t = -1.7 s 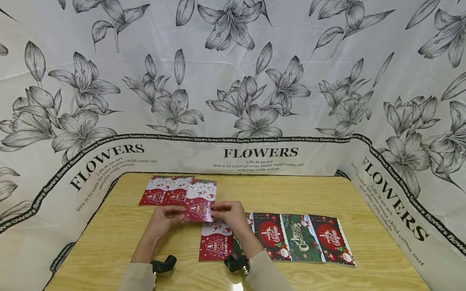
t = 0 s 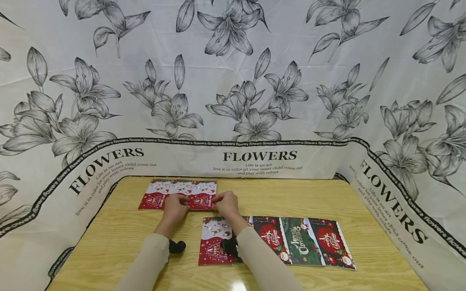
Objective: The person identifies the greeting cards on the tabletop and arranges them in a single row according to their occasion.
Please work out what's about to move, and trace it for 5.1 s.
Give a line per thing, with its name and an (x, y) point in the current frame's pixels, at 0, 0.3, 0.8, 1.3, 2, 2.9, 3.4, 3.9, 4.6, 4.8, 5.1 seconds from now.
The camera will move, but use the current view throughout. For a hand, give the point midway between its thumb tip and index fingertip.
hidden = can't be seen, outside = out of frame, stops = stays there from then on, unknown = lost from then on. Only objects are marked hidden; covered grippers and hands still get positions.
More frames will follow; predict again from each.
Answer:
left hand: (198, 203) (197, 204) (198, 204) (198, 205) (199, 205) (200, 204) (203, 202) (211, 214) (212, 220) stops
right hand: (220, 203) (220, 204) (220, 205) (220, 205) (221, 207) (219, 206) (221, 200) (232, 210) (236, 222) stops

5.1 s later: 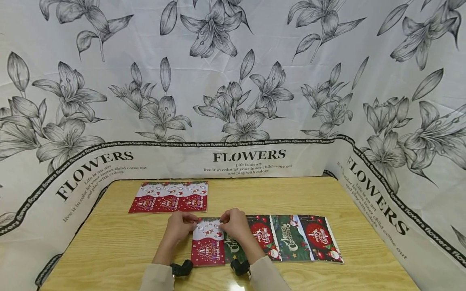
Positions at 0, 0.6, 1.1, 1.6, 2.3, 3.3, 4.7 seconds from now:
red and white Christmas card: (208, 241) (207, 240) (204, 238) (204, 236) (205, 234) (209, 231) (217, 210)
left hand: (204, 221) (202, 220) (200, 218) (199, 216) (200, 214) (204, 211) (209, 218)
right hand: (227, 222) (227, 221) (227, 220) (228, 217) (227, 212) (228, 210) (238, 203)

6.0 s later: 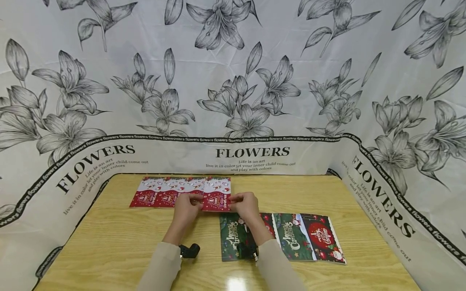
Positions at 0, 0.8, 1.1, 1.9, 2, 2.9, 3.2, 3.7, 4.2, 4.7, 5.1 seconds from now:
left hand: (211, 201) (216, 198) (215, 198) (216, 199) (216, 199) (218, 199) (218, 198) (220, 200) (228, 213) (229, 216) (229, 217)
right hand: (236, 202) (239, 198) (239, 199) (240, 200) (240, 200) (237, 200) (238, 198) (246, 197) (250, 208) (251, 214) (248, 217)

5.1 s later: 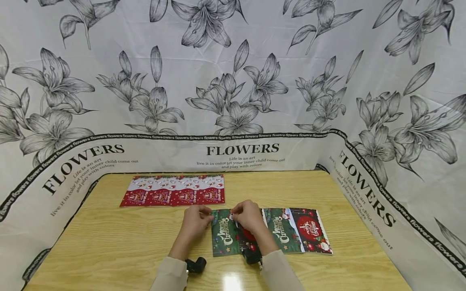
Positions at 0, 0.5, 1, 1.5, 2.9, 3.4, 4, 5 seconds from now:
green Christmas card: (227, 232) (227, 231) (224, 230) (216, 227) (225, 218) (232, 212) (231, 208) (216, 195)
left hand: (220, 213) (221, 214) (219, 212) (213, 209) (218, 208) (224, 215) (223, 215) (211, 206)
right hand: (239, 213) (238, 214) (239, 214) (238, 211) (246, 199) (254, 195) (254, 194) (236, 206)

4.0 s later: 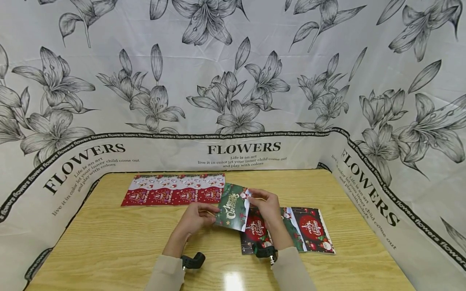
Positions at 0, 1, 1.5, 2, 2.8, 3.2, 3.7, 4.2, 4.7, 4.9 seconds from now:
green Christmas card: (233, 207) (217, 194) (219, 196) (225, 197) (235, 185) (236, 188) stops
left hand: (224, 214) (213, 205) (214, 206) (220, 205) (232, 193) (232, 196) (234, 196) stops
right hand: (256, 193) (238, 205) (238, 207) (244, 206) (255, 194) (256, 196) stops

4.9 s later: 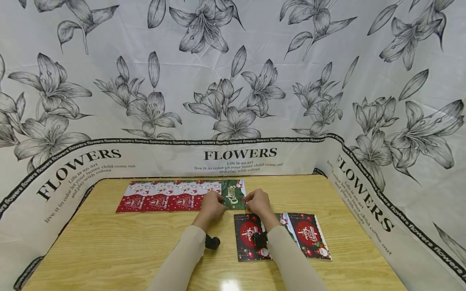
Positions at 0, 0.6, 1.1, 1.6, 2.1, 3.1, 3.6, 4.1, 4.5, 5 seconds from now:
green Christmas card: (285, 223) (285, 223) (285, 223) (285, 223) (285, 223) (285, 223) (285, 223) (285, 223) (298, 234) (300, 235)
left hand: (232, 202) (233, 202) (233, 202) (237, 202) (249, 207) (275, 220) stops
right hand: (252, 203) (252, 203) (252, 202) (255, 199) (265, 201) (288, 209) (293, 211) stops

